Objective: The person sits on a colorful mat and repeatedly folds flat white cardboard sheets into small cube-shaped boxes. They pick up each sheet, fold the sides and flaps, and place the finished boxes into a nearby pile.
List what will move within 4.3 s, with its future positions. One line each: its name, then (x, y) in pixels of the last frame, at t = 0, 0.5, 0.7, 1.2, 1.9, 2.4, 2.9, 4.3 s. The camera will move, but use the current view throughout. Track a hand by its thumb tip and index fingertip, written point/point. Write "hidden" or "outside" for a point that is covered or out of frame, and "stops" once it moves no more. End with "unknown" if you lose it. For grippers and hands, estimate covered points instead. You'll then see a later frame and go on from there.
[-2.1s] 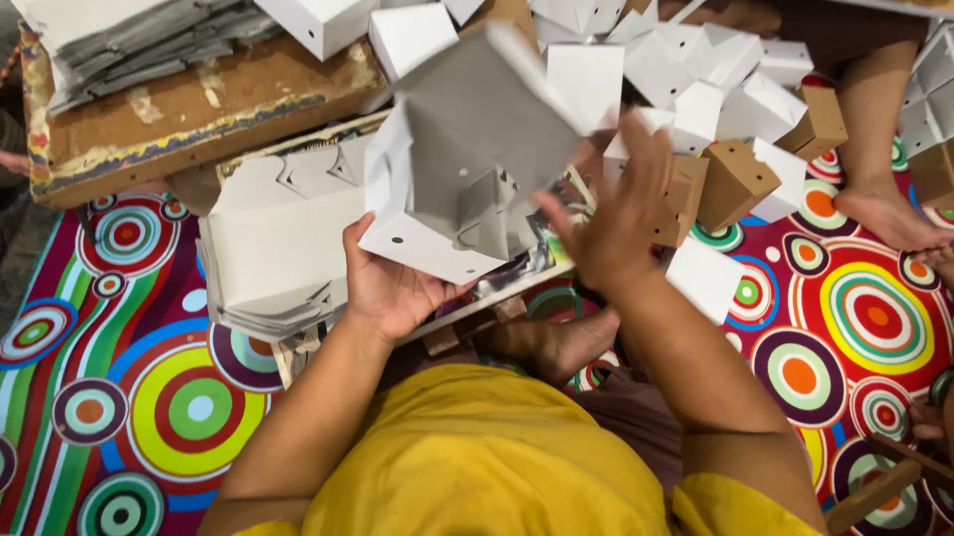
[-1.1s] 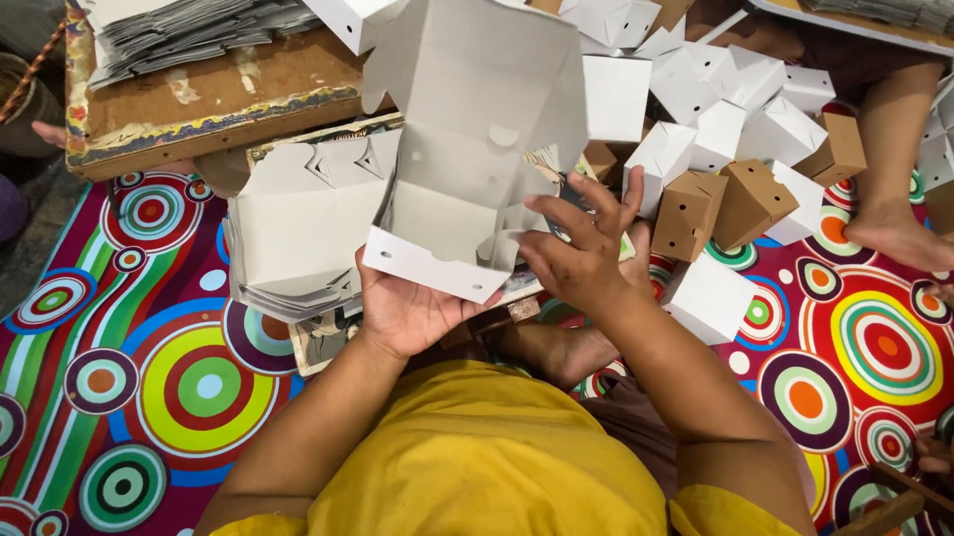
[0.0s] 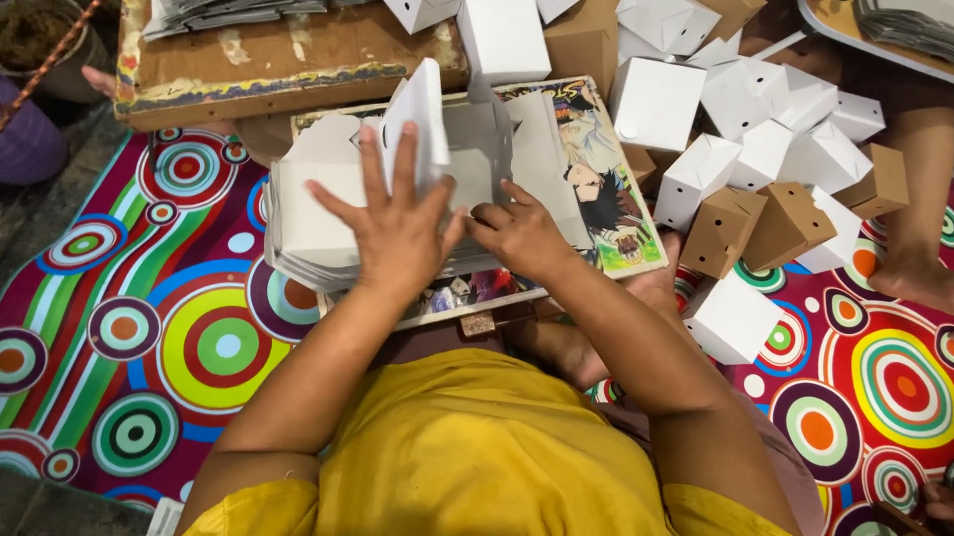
white cardboard box: (447, 156) (428, 155) (423, 159) (426, 169) (457, 205) (421, 226) (363, 171) (363, 171)
white cardboard box: (656, 104) (656, 104) (656, 104) (656, 104) (656, 104) (651, 148) (623, 122) (564, 106)
left hand: (447, 202)/(442, 185) (475, 252)/(513, 224) (451, 230)/(458, 195) (420, 223)/(431, 221) (421, 239)/(436, 201) (414, 309)/(418, 224) (601, 221)/(589, 51) (483, 156)/(419, 105)
right hand: (477, 218)/(470, 222) (476, 218)/(479, 222) (488, 213)/(480, 218) (520, 210)/(514, 185) (611, 145)/(617, 132) (659, 145)/(673, 123) (625, 195)/(626, 197) (543, 191)/(559, 181)

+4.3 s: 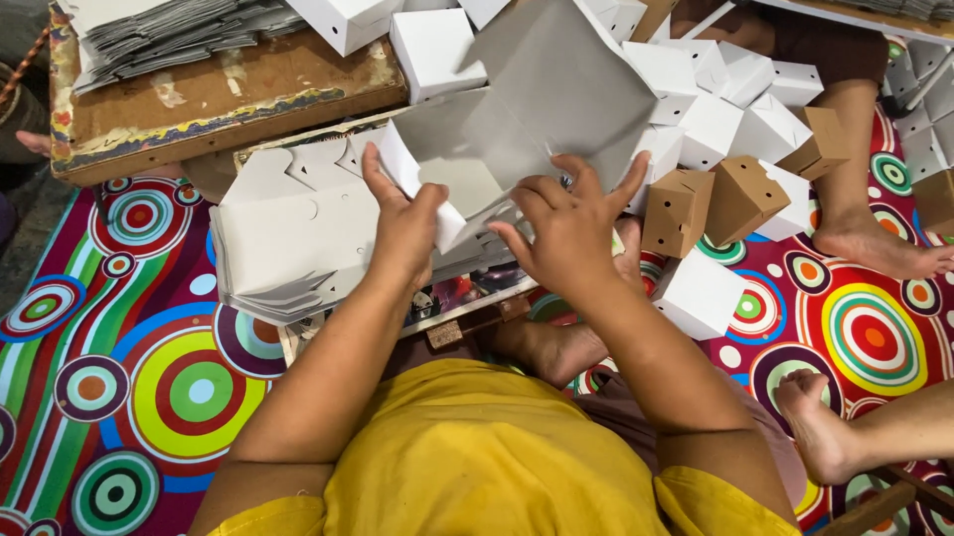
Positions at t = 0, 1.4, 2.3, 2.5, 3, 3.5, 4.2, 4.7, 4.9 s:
white cardboard box: (507, 134) (449, 147) (411, 182) (367, 194) (382, 192) (391, 197) (385, 192) (416, 202) (423, 209)
left hand: (439, 187)/(368, 143) (467, 213)/(387, 187) (508, 282)/(520, 243) (450, 241)/(445, 207) (392, 238)/(397, 247) (403, 237)/(399, 241) (384, 240)/(379, 244) (350, 247)/(333, 187) (348, 297)/(320, 222)
right hand: (503, 214)/(517, 203) (401, 183)/(420, 154) (448, 221)/(438, 224) (443, 237)/(442, 239) (466, 217)/(464, 217) (460, 229)/(456, 234) (473, 225)/(470, 230) (473, 238)/(461, 167) (507, 228)/(509, 180)

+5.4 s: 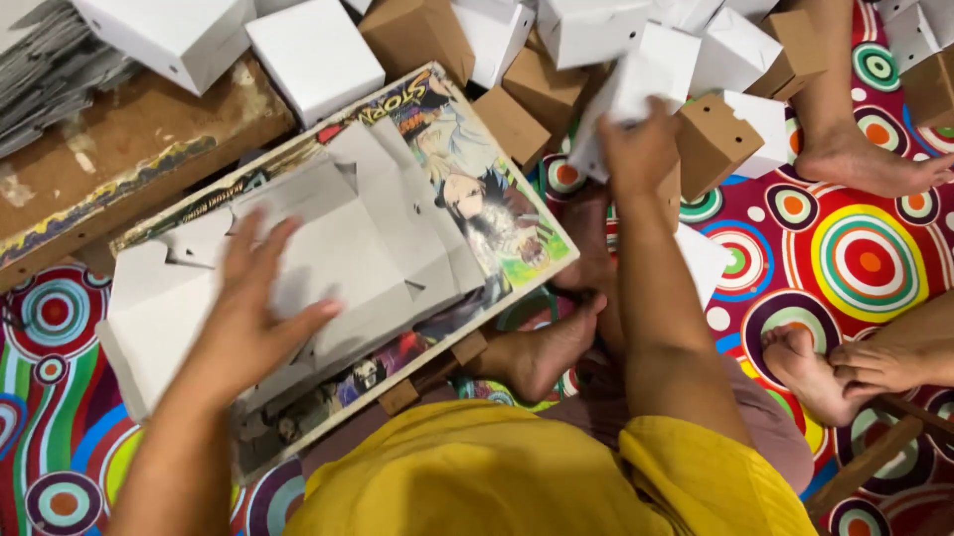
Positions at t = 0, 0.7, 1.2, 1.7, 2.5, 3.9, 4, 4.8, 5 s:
white cardboard box: (614, 119) (438, 235) (383, 265) (357, 291) (325, 276) (327, 295) (321, 258) (302, 272) (258, 254)
left hand: (331, 314)/(296, 227) (437, 275)/(381, 153) (444, 297)/(382, 239) (395, 318)/(446, 243) (358, 301)/(268, 212) (287, 308)/(310, 261) (261, 301)/(302, 258) (240, 312)/(305, 267) (226, 326)/(285, 275)
right hand: (601, 125)/(643, 102) (535, 210)/(492, 189) (463, 268)/(468, 169) (437, 254)/(409, 213) (401, 238)/(357, 214) (441, 171)/(435, 143) (425, 178)/(438, 136) (389, 276)/(421, 271) (406, 227)/(427, 223)

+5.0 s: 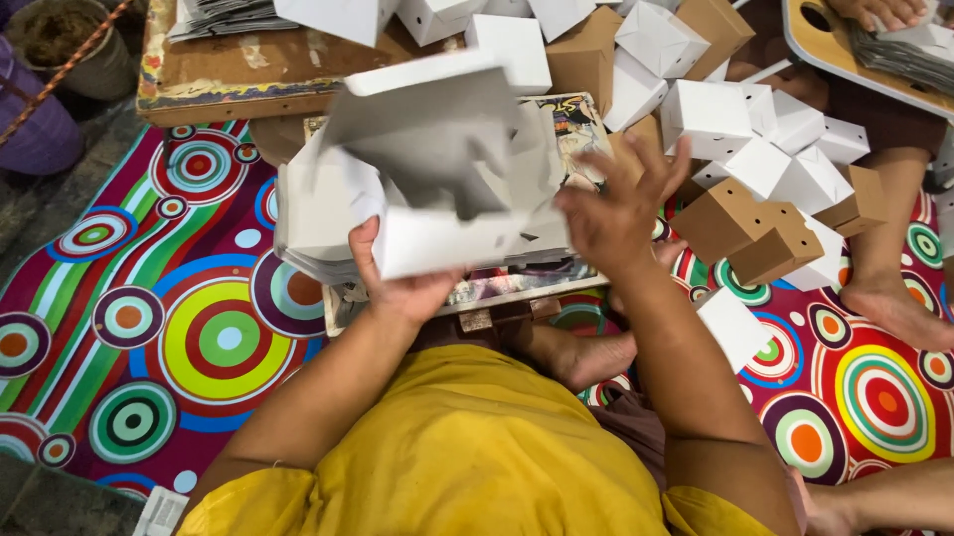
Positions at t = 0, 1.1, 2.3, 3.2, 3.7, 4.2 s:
white cardboard box: (335, 12) (335, 12) (335, 12) (339, 26) outside (536, 170)
left hand: (376, 221)/(426, 206) (457, 239)/(453, 228) (409, 217)/(415, 197) (375, 62)/(350, 37) (399, 41)/outside (441, 73)/(439, 92)
right hand: (546, 200)/(558, 207) (512, 204)/(514, 208) (548, 207)/(539, 202) (509, 227)/(512, 189) (482, 129)/(480, 88) (556, 214)/(542, 203)

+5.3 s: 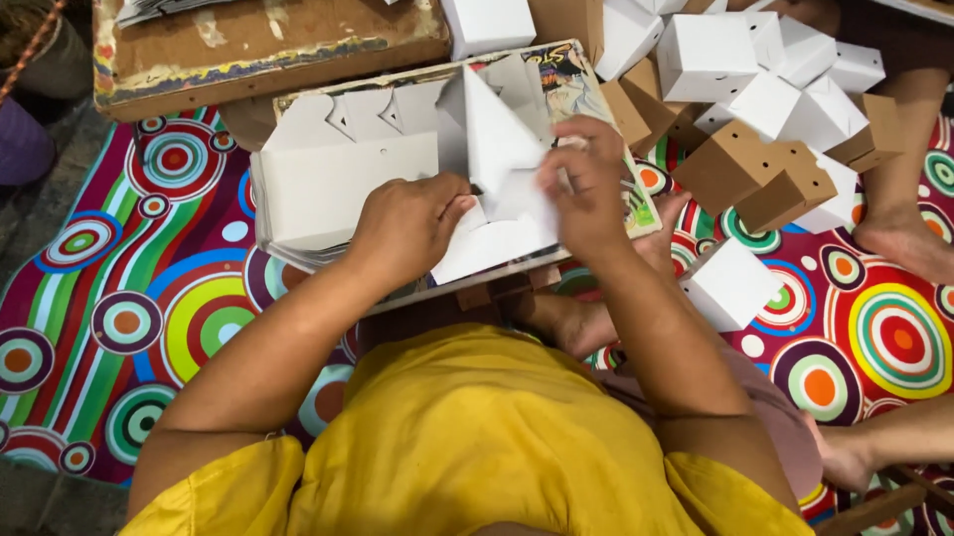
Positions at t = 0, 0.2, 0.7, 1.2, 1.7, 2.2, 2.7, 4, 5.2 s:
white cardboard box: (499, 179) (498, 158) (466, 213) (451, 228) (475, 193) (539, 211) (532, 215) (376, 118) (369, 192)
white cardboard box: (704, 57) (704, 57) (704, 57) (704, 57) (704, 57) (704, 57) (704, 57) (704, 57) (681, 74)
left hand: (462, 197)/(460, 205) (455, 184)/(452, 190) (455, 262)/(455, 233) (495, 239)/(502, 177) (466, 254)/(472, 228) (517, 267)/(522, 260) (518, 258)/(526, 251) (368, 220)/(364, 222) (460, 310)/(450, 241)
right hand: (539, 169)/(549, 182) (584, 153)/(592, 152) (575, 219)/(571, 205) (554, 284)/(559, 245) (552, 281)/(559, 268) (624, 282)/(611, 260) (598, 239)/(594, 256) (544, 181)/(541, 192) (689, 119)/(693, 103)

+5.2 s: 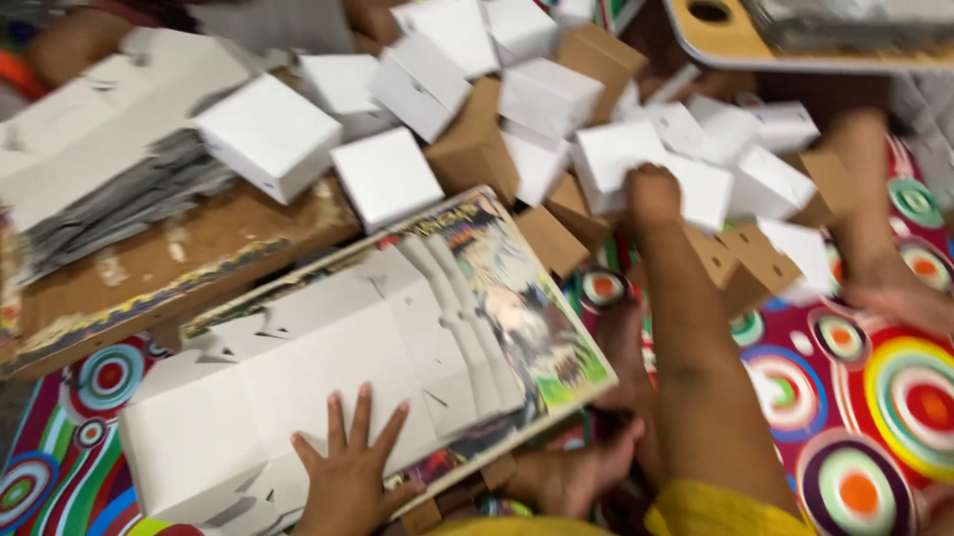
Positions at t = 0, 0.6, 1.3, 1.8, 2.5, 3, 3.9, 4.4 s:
white cardboard box: (306, 380) (227, 443) (227, 443) (227, 443) (227, 443) (227, 443) hidden hidden
white cardboard box: (619, 161) (556, 282) (409, 316) (351, 359) (358, 339) (351, 368) (319, 369) (336, 361)
left hand: (427, 486)/(405, 405) (470, 456)/(365, 331) (394, 356)/(378, 312) (296, 393)/(333, 347) (335, 394)/(338, 334) (343, 433)/(314, 358) (424, 403)/(413, 373) (401, 383)/(411, 381)
right hand: (638, 202)/(637, 188) (641, 282)/(638, 295) (500, 382)/(518, 357) (512, 313)/(515, 303) (432, 383)/(438, 369) (450, 381)/(462, 384) (441, 382)/(435, 388) (490, 330)/(490, 316)

